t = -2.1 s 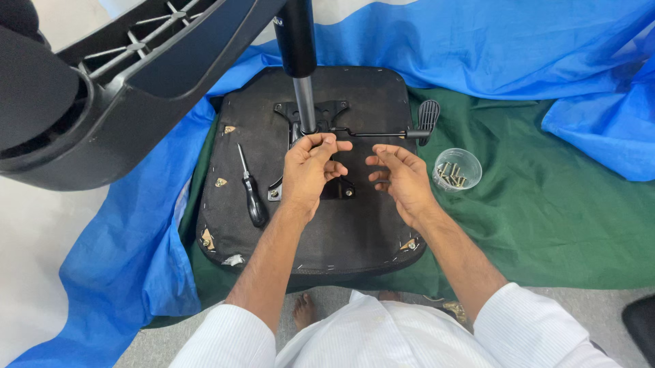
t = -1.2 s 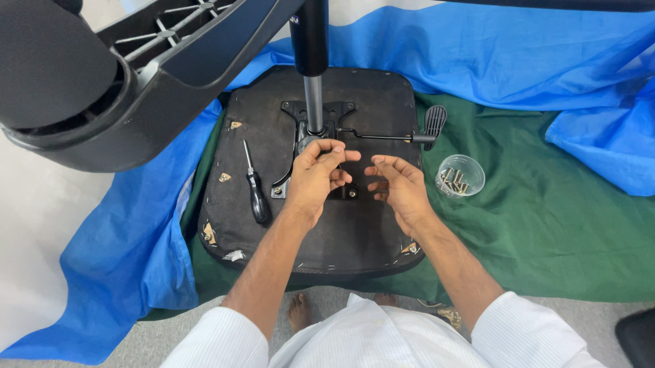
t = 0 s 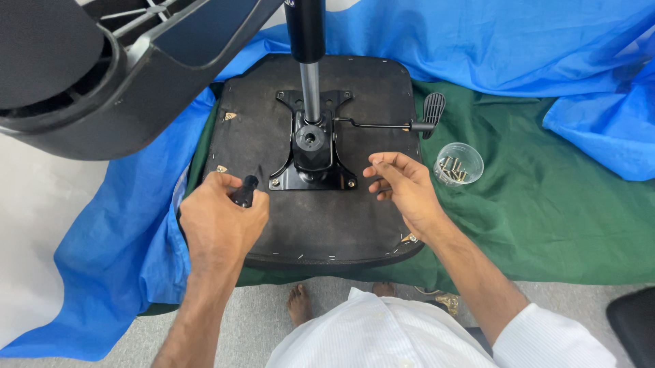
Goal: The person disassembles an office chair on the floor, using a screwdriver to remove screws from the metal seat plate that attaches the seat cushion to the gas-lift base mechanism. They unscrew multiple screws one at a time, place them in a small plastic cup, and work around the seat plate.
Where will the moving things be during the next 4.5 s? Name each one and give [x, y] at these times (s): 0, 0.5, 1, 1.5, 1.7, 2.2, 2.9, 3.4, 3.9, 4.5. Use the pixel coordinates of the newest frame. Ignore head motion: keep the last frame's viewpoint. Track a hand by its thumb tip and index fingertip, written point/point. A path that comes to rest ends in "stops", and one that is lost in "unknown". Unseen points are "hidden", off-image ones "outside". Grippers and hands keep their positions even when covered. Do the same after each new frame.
black-handled screwdriver: [247, 190] [357, 167] [385, 147] [407, 117] [402, 119] [368, 143] [375, 144] [371, 143] [375, 144] [359, 135]
left hand: [253, 196]/[235, 189] [372, 182]/[354, 152] [350, 199]/[339, 179] [326, 209]/[321, 189] [329, 196]/[332, 182] [349, 191]/[345, 176] [348, 189]/[347, 182] stops
right hand: [378, 162]/[371, 161] [358, 188]/[353, 148] [375, 159]/[386, 111] [401, 120]/[426, 80] [397, 120]/[418, 77] [362, 148]/[375, 112] [370, 147]/[384, 115] [368, 149]/[380, 113] [372, 148]/[382, 114] [337, 125]/[363, 133]

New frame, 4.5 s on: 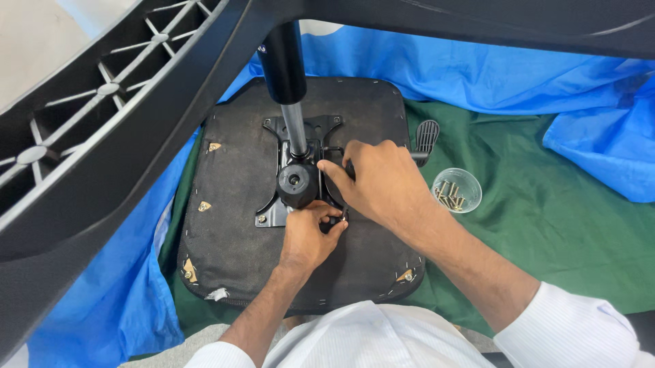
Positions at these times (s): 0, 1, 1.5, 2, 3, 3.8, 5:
black-handled screwdriver: [350, 176] [355, 185] [347, 189] [349, 185] [351, 187] [352, 184] [348, 189]
right hand: [326, 166]/[354, 171] [359, 195]/[347, 171] [337, 196]/[337, 170] [340, 197]/[350, 173] [338, 169]/[355, 162] [336, 196]/[352, 174] [339, 183]/[352, 175]

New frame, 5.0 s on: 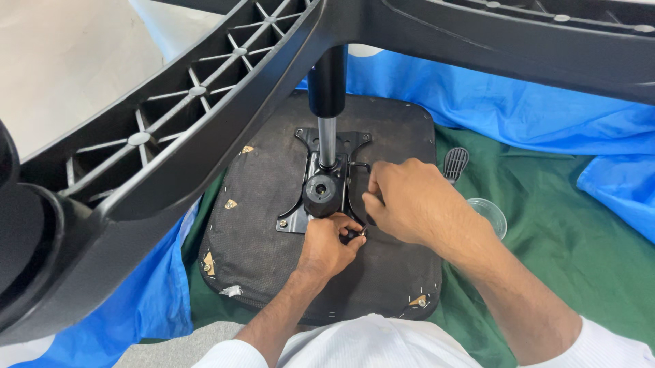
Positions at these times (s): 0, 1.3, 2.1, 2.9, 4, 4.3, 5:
black-handled screwdriver: [377, 204] hidden [379, 203] [377, 209] [376, 208] [382, 205] [400, 205]
right hand: [369, 198]/[382, 191] [367, 204]/[389, 195] [365, 216]/[376, 191] [382, 218]/[367, 195] [370, 196]/[387, 200] [373, 209]/[361, 180] [401, 187]/[409, 186]

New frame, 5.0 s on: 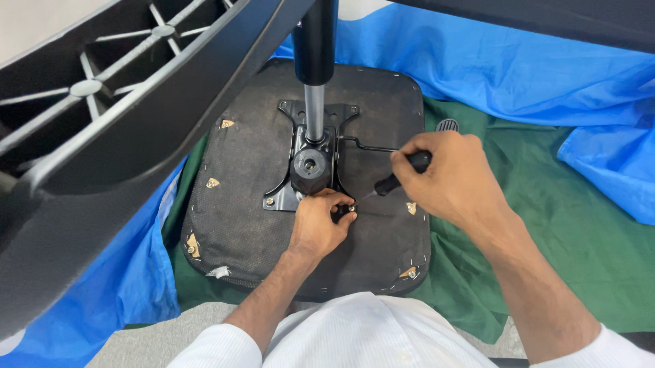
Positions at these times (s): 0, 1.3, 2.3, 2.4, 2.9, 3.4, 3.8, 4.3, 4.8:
black-handled screwdriver: [396, 177] [374, 178] stops
right hand: [398, 158]/[405, 157] [361, 224]/[355, 207] [361, 226]/[356, 206] [360, 220]/[357, 202] [367, 220]/[366, 201] stops

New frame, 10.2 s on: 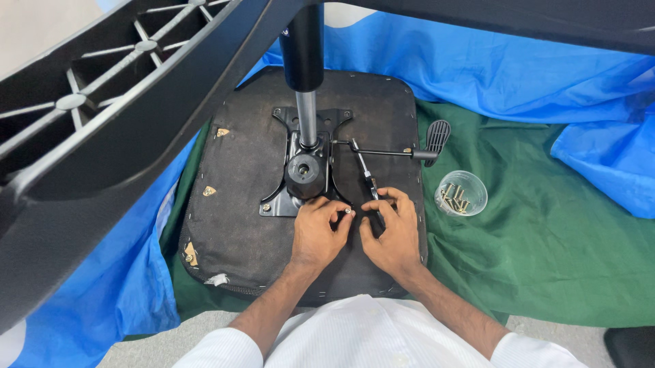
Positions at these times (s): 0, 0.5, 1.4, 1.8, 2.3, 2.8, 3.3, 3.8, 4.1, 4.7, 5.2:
right hand: [365, 222]/[367, 209] [365, 222]/[367, 209] [364, 224]/[366, 211] [358, 229]/[351, 211] [362, 225]/[360, 209] [348, 213]/[353, 206] [352, 220]/[354, 203] [351, 214]/[349, 208] [354, 216]/[348, 207] stops

